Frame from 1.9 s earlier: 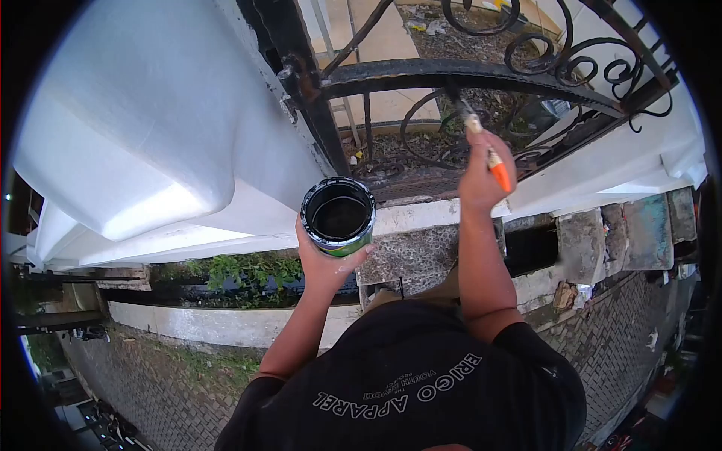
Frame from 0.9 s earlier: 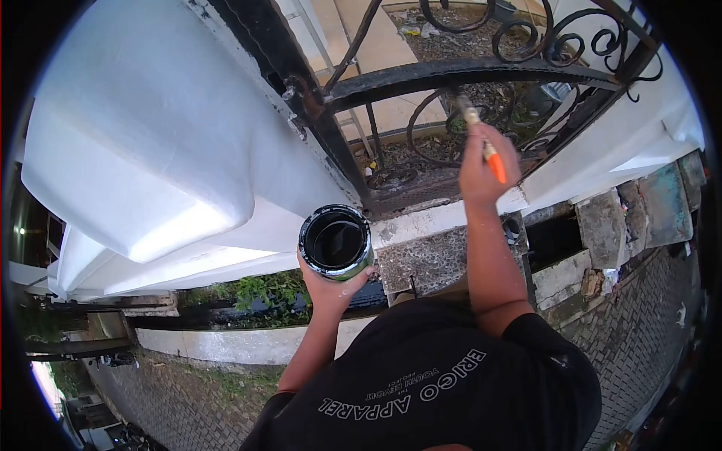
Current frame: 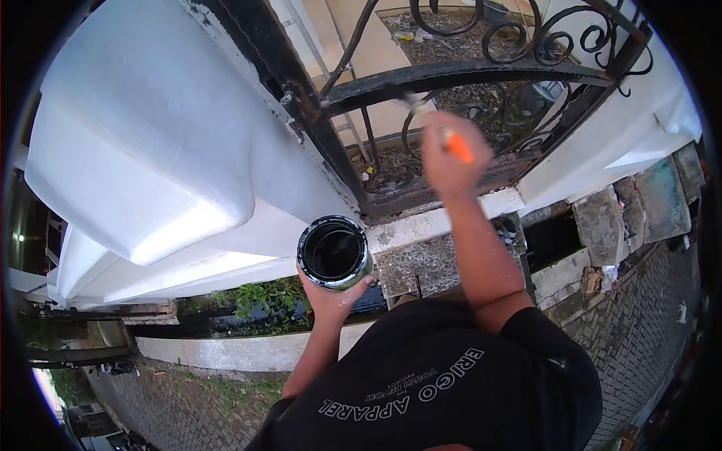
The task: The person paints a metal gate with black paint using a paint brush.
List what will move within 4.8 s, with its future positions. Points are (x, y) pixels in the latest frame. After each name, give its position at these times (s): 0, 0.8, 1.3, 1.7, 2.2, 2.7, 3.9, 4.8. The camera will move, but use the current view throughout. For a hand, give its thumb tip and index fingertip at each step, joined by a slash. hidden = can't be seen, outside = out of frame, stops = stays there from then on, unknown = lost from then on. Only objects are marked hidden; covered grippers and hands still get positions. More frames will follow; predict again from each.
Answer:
open can of black paint: hidden (349, 252) (359, 249) (377, 234) (373, 245) (359, 256) (335, 279) (344, 270)
paint brush with orange-tipped handle: (432, 122) (429, 108) (430, 92) (515, 100) (369, 143) (468, 130) (404, 137) (374, 146)
right hand: (433, 121)/(432, 115) (431, 107)/(432, 99) (426, 87)/(427, 87) (513, 94)/(514, 93) (368, 147)/(367, 138) (465, 131)/(468, 124) (398, 140)/(401, 135) (375, 145)/(376, 138)

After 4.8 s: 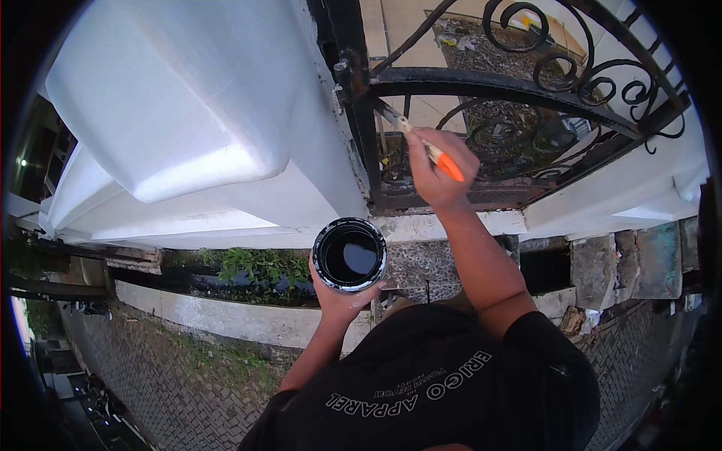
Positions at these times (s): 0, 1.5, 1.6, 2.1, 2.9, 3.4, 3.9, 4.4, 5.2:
open can of black paint: (350, 255) (365, 248) (378, 241) (425, 225) (405, 217) (391, 202) (360, 208) (345, 222) (346, 239)
paint brush with orange-tipped handle: (415, 138) (476, 130) (499, 138) (470, 207) (481, 180) (469, 158) (417, 122) (429, 129) (397, 122)
left hand: (385, 285)/(327, 241) (395, 280)/(335, 234) (407, 271)/(347, 224) (441, 258)/(385, 205) (422, 248)/(366, 204) (421, 231)/(358, 192) (393, 234)/(334, 198) (379, 247)/(321, 213) (380, 264)/(319, 229)
right hand: (416, 137)/(419, 131) (477, 130)/(482, 126) (502, 139)/(506, 134) (459, 215)/(461, 202) (498, 162)/(494, 160) (493, 148)/(482, 148) (422, 121)/(422, 116) (427, 129)/(430, 124) (397, 125)/(393, 120)

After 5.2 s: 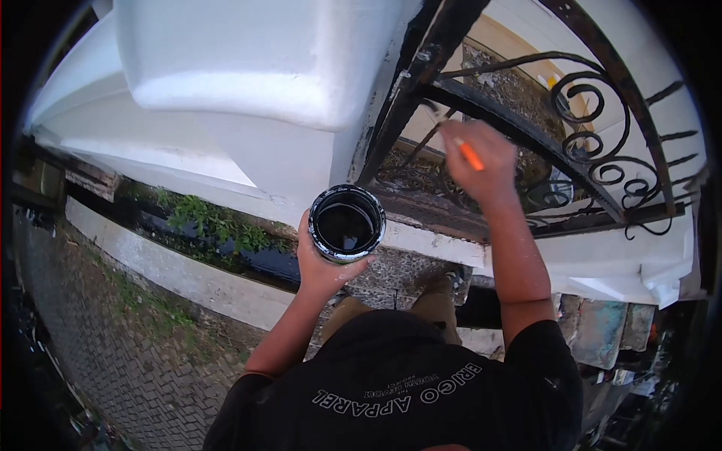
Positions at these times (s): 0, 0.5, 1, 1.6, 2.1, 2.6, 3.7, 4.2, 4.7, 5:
open can of black paint: (346, 224) (363, 233) (364, 237) (364, 238) (365, 237) (365, 242) (365, 231) (366, 213) (365, 197) (364, 210)
paint brush with orange-tipped handle: (451, 132) (447, 125) (408, 150) (441, 122) (407, 158) (399, 165) (405, 220) (441, 196) (445, 175) (439, 142)
left hand: (374, 259)/(321, 205) (381, 267)/(331, 215) (383, 271)/(332, 221) (382, 271)/(329, 221) (383, 269)/(332, 221) (382, 274)/(332, 226) (374, 259)/(329, 212) (381, 242)/(326, 197) (391, 225)/(332, 189) (388, 235)/(333, 201)
right hand: (448, 134)/(449, 129) (442, 135)/(440, 127) (412, 152)/(409, 147) (434, 126)/(430, 120) (409, 163)/(402, 154) (406, 175)/(397, 167) (396, 224)/(398, 218) (463, 186)/(455, 186) (468, 174)/(460, 174) (437, 144)/(440, 140)

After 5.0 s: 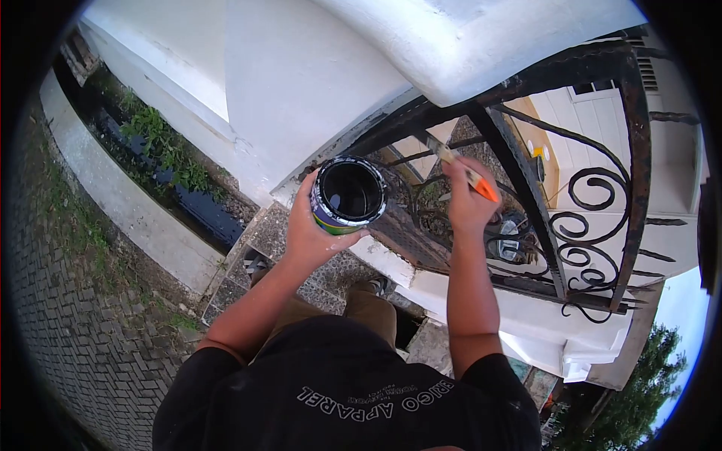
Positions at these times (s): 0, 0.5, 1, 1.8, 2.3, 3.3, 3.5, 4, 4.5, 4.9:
open can of black paint: (349, 195) (321, 207) (312, 203) (316, 209) (310, 210) (307, 216) (307, 217) (325, 216) (338, 222) (332, 216)
paint brush with orange-tipped handle: (456, 162) (399, 169) (420, 168) (423, 155) (405, 159) (380, 168) (410, 165) (470, 179) (384, 229) (424, 221)
left hand: (364, 231)/(318, 171) (337, 242)/(292, 187) (327, 237)/(281, 184) (326, 244)/(282, 187) (322, 246)/(277, 189) (314, 251)/(272, 193) (315, 251)/(271, 194) (330, 251)/(291, 187) (339, 252)/(304, 184) (330, 247)/(300, 182)
right hand: (453, 163)/(457, 160) (403, 183)/(397, 174) (420, 180)/(414, 168) (419, 162)/(415, 150) (404, 164)/(399, 154) (388, 172)/(382, 164) (404, 168)/(402, 158) (469, 179)/(474, 173) (369, 228)/(374, 218) (426, 219)/(429, 214)

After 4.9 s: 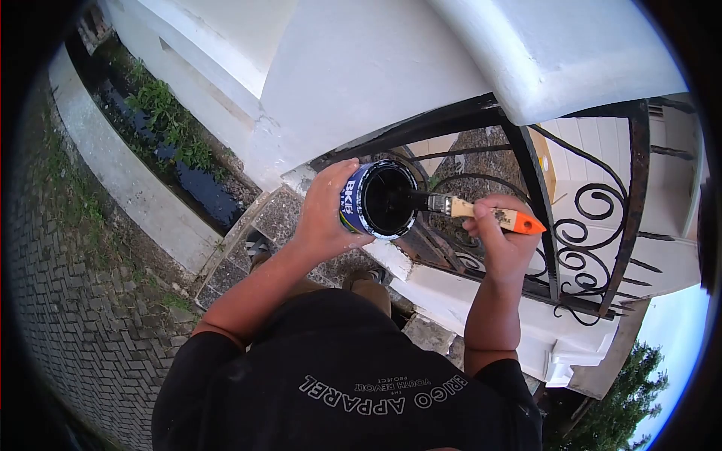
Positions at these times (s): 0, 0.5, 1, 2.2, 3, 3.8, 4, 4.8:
open can of black paint: (380, 200) (378, 179) (358, 175) (330, 187) (333, 193) (349, 200) (349, 204) (459, 273)
paint brush with orange-tipped handle: (472, 211) (448, 202) (443, 179) (441, 170) (437, 163) (428, 161) (436, 181) (518, 317)
left hand: (370, 229)/(357, 163) (377, 213)/(353, 148) (371, 208)/(331, 152) (337, 219)/(299, 166) (337, 224)/(301, 169) (351, 235)/(323, 172) (355, 239)/(326, 172) (448, 304)/(464, 250)
right hand: (473, 209)/(475, 205) (468, 203)/(461, 201) (461, 188)/(457, 182) (436, 174)/(437, 167) (427, 162)/(429, 154) (429, 170)/(427, 161) (430, 185)/(435, 177) (523, 324)/(522, 320)

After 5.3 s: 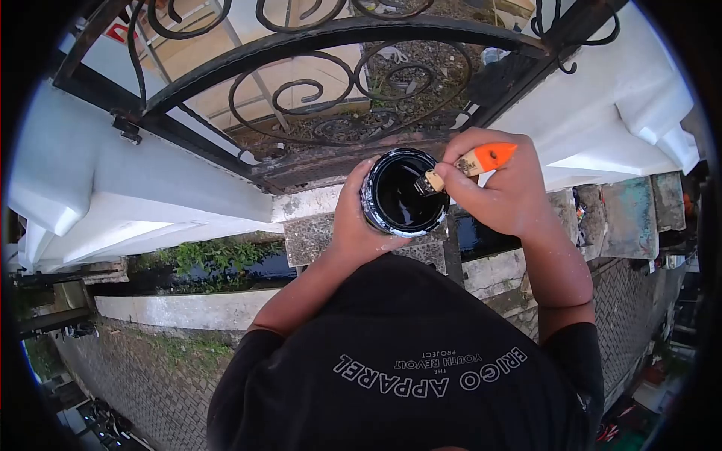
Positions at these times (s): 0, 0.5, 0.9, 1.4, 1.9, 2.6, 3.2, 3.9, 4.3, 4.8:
open can of black paint: (404, 193) (404, 186) (393, 183) (318, 189) (206, 222) (180, 242) (177, 246) stops
paint brush with orange-tipped handle: (460, 168) (492, 152) (499, 163) (438, 154) (283, 145) (113, 141) (104, 145) (70, 138) (82, 129) (93, 135)
left hand: (417, 236)/(374, 160) (418, 225)/(371, 161) (416, 222)/(363, 159) (347, 235)/(303, 173) (228, 256)/(189, 202) (198, 269)/(165, 228) (196, 269)/(162, 239) stops
right hand: (442, 171)/(450, 165) (500, 142)/(503, 140) (513, 154)/(516, 152) (464, 164)/(452, 159) (310, 146)/(294, 143) (115, 148)/(111, 141) (103, 149)/(101, 142) (68, 147)/(72, 134) (78, 140)/(87, 122) (87, 145)/(97, 125)

